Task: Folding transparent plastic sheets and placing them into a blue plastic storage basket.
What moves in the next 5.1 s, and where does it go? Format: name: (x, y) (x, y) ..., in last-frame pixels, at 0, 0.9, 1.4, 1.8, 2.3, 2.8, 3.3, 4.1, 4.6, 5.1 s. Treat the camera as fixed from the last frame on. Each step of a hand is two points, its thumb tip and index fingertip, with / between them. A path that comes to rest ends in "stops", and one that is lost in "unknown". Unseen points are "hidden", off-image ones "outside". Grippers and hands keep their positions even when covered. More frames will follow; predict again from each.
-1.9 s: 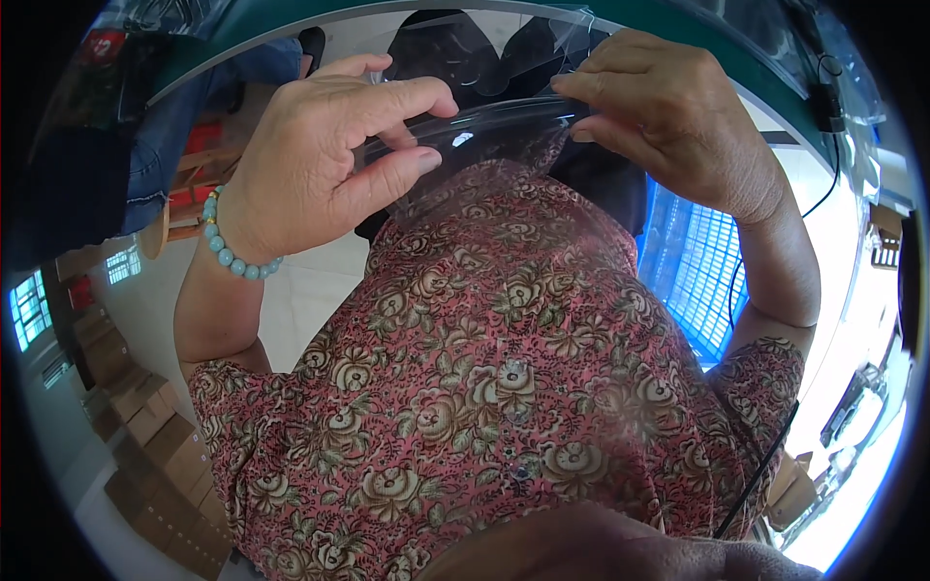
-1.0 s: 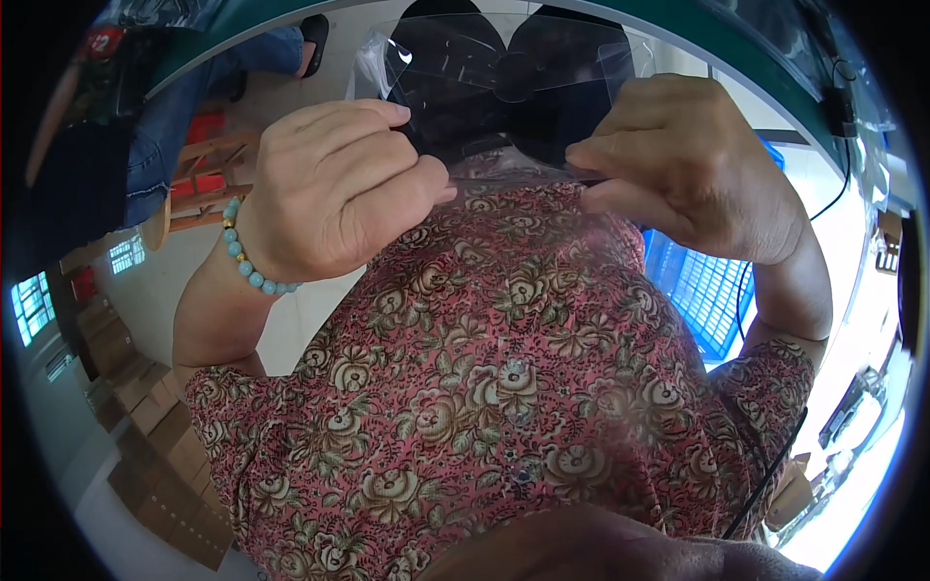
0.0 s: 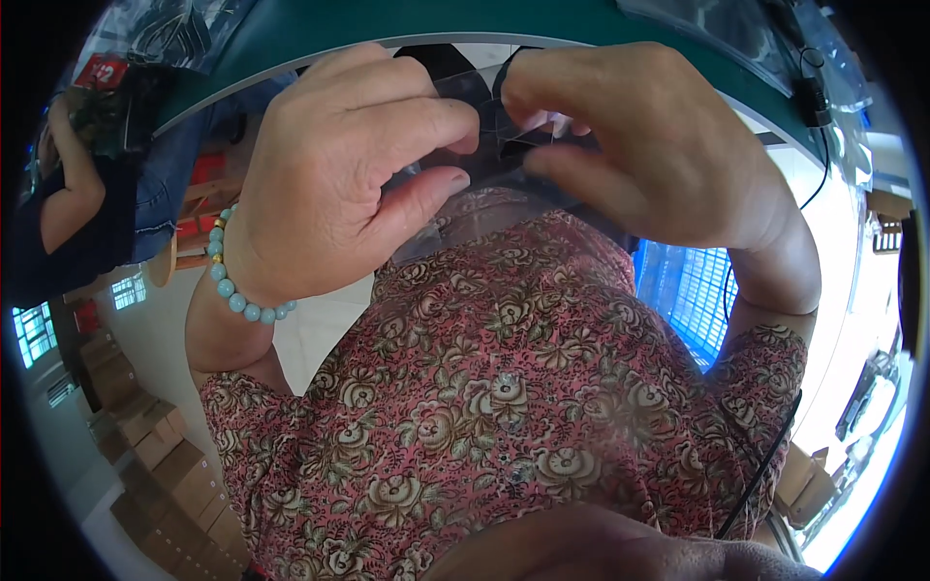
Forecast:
clear plastic folding box sheet: (491, 153) (474, 185) (523, 166) (502, 146) (509, 136) (535, 123) (538, 115) (493, 130) (516, 168) (528, 151)
left hand: (433, 172)/(446, 133) (344, 237)/(453, 190) (394, 279)/(512, 283) (379, 153)/(467, 72) (313, 116)/(311, 88) (416, 210)/(430, 194) (552, 149)/(579, 62) (574, 193)/(588, 162) (562, 134)/(580, 81) (554, 99)/(561, 79)
right hand: (543, 113)/(525, 77) (510, 125)/(474, 72) outside/(498, 34) (494, 3)/(500, 22) (561, 87)/(526, 32) (645, 30)/outside (650, 52)/outside (611, 92)/outside (613, 117)/(594, 49) (625, 45)/(610, 42)

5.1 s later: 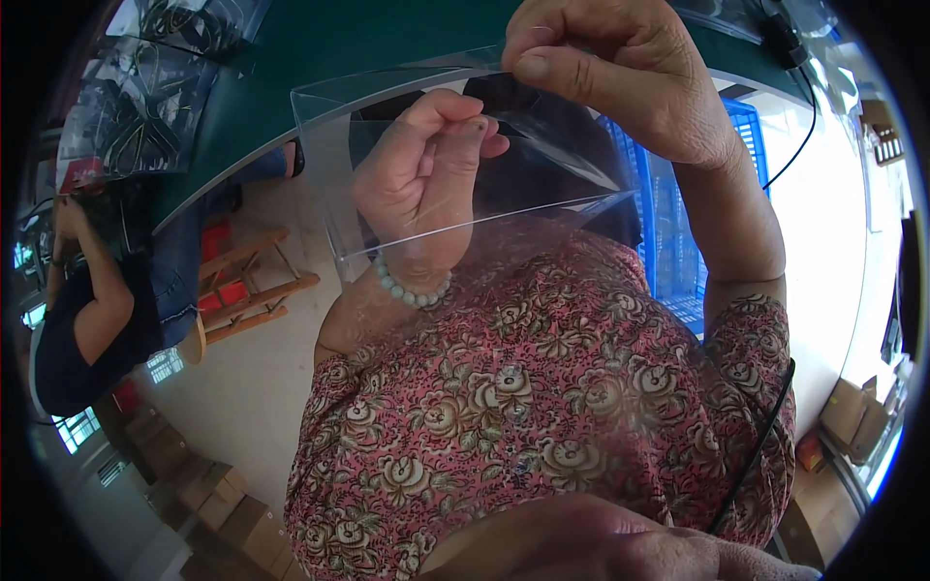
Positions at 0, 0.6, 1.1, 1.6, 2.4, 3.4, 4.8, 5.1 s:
clear plastic folding box sheet: (458, 189) (456, 182) (451, 193) (471, 199) (498, 200) (647, 178) (626, 236) (628, 239)
left hand: (473, 125)/(475, 101) (466, 92)/(465, 69) (454, 108)/(445, 89) (481, 126)/(483, 97) (503, 127)/(502, 92) (609, 200)/(627, 199) (578, 79)/(588, 74) (586, 77)/(596, 72)
right hand: (521, 45)/(507, 46) (494, 34)/(500, 72) (487, 95)/(484, 94) (561, 149)/(527, 116) (556, 142)/(554, 114) (712, 193)/(701, 152) (655, 251)/(642, 264) (647, 252)/(634, 250)

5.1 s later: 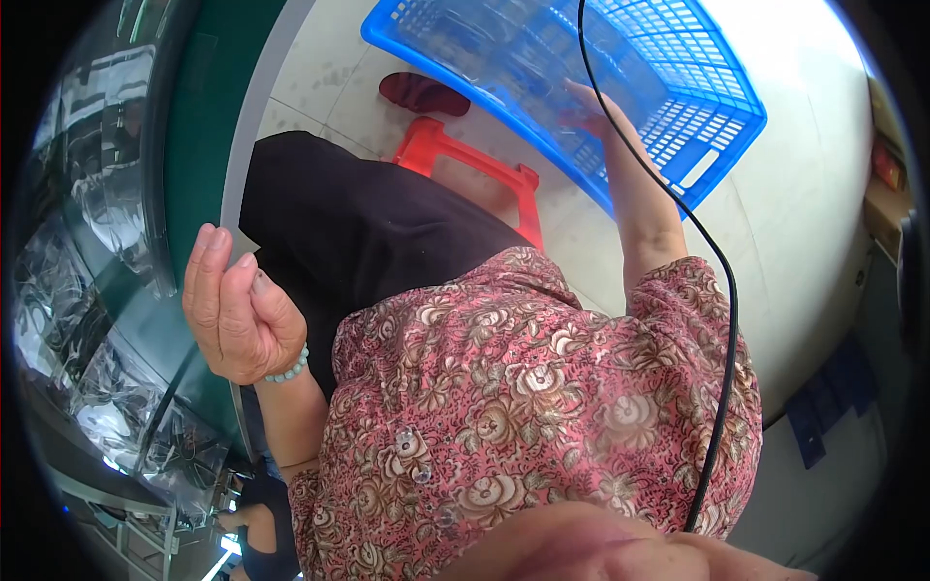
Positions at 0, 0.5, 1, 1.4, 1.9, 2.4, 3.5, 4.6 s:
clear plastic folding box sheet: hidden (144, 161) (144, 161) (144, 161) (144, 161) (147, 122) (135, 144) outside
left hand: (239, 268)/(236, 247) (238, 282)/(236, 281) (105, 193)/(110, 186) (100, 153)/(102, 163) (109, 169)/(112, 177) (114, 164)/(121, 161) (101, 167)/(110, 173) (92, 477)/(72, 470)
right hand: (567, 78)/(557, 81) (607, 81)/(579, 83) (602, 89)/(594, 80) (584, 83)/(584, 85) (575, 86)/(592, 58) (498, 138)/(486, 115) (487, 131)/(470, 112) unknown

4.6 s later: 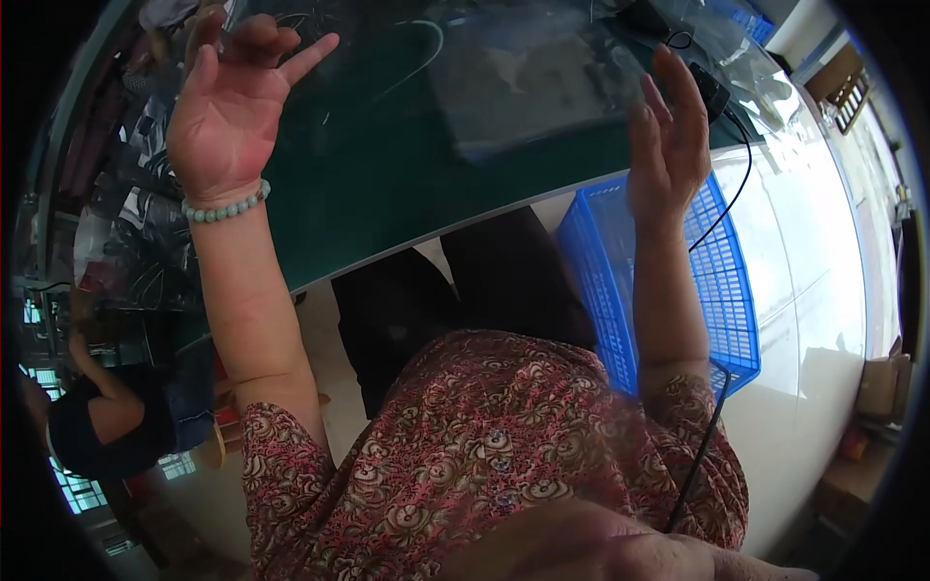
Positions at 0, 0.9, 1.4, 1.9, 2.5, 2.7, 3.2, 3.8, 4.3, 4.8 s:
clear plastic folding box sheet: (450, 73) (391, 146) (373, 164) (339, 196) (326, 201) (325, 200) (332, 197) (333, 196) (343, 211) (360, 216)
left hand: (196, 61)/(223, 17) (358, 176)/(370, 140) (371, 188)/(387, 161) (316, 204)/(325, 178) (323, 247)/(305, 231) (319, 245)/(306, 237) (333, 238)/(315, 224) (342, 243)/(327, 239) (342, 252)/(334, 251) (367, 253)/(364, 249)
right hand: (629, 102)/(652, 63) (447, 94)/(448, 76) (442, 191)/(442, 168) (420, 181)/(392, 169) (407, 189)/(385, 169) (408, 189)/(385, 172) (407, 188)/(382, 176) (407, 198)/(384, 185) (408, 214)/(383, 205) (424, 230)/(392, 218)

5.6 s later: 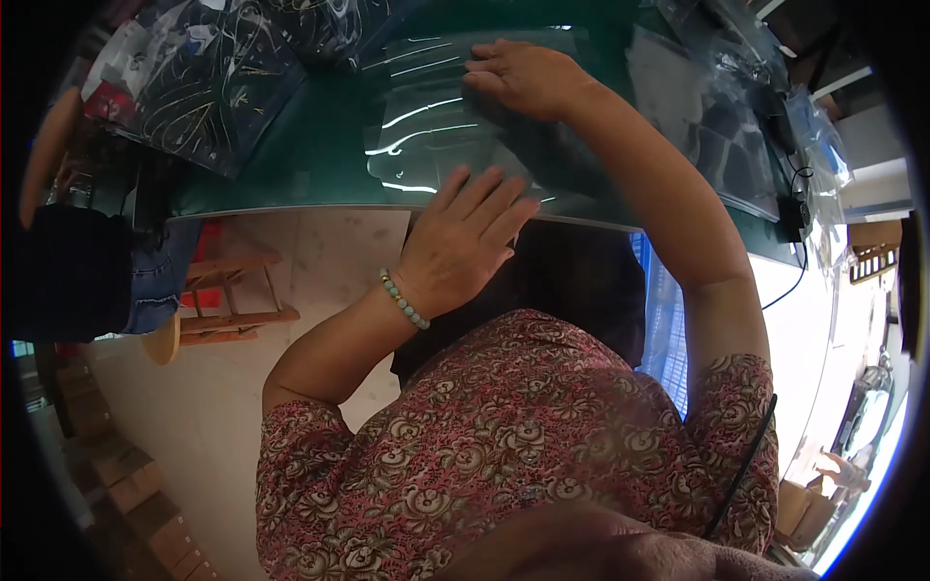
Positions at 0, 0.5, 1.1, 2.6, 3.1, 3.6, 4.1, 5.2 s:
clear plastic folding box sheet: (465, 128) (522, 139) (529, 155) hidden (487, 145) (493, 133) (589, 183) (632, 277)
left hand: (505, 250)/(531, 214) (541, 268)/(562, 246) (534, 289)/(545, 253) outside unknown
right hand: (462, 74)/(469, 55) (495, 78)/(489, 50) (449, 105)/(443, 53) unknown

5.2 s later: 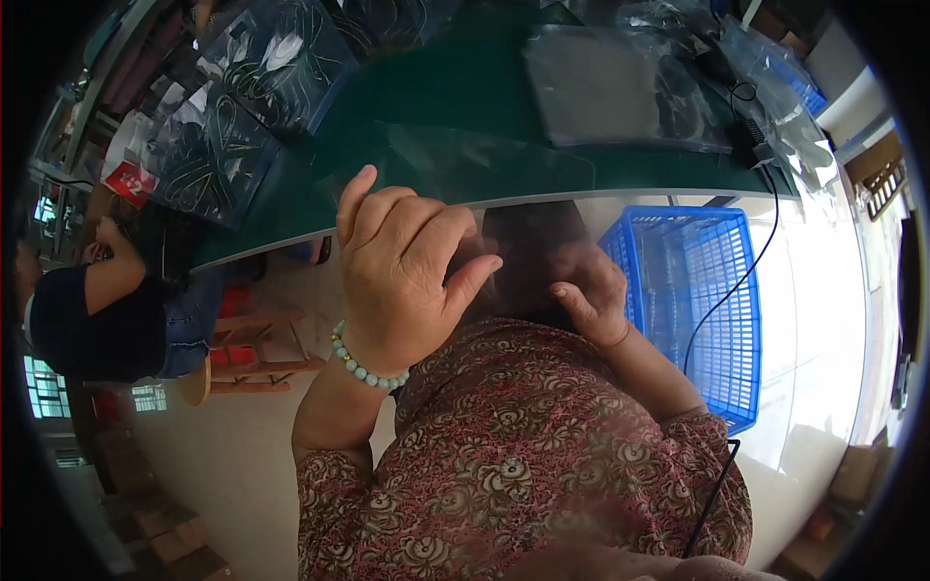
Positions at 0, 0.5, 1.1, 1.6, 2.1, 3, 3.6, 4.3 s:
clear plastic folding box sheet: (487, 218) (486, 237) (467, 240) (467, 256) (456, 233) (461, 221) (467, 227) (458, 225)
left hand: (488, 259)/(467, 220) (463, 313)/(463, 290) (465, 319)/(452, 286) (461, 333)/(451, 321) (370, 273)/(361, 255) (391, 273)/(383, 254) (415, 302)/(403, 305) (424, 315)/(412, 314)
right hand: (558, 277)/(567, 257) (544, 286)/(524, 263) (535, 294)/(500, 254) (540, 293)/(546, 290) (572, 239)/(562, 234) (546, 270)/(532, 223) (553, 281)/(565, 269) (526, 287)/(517, 279)

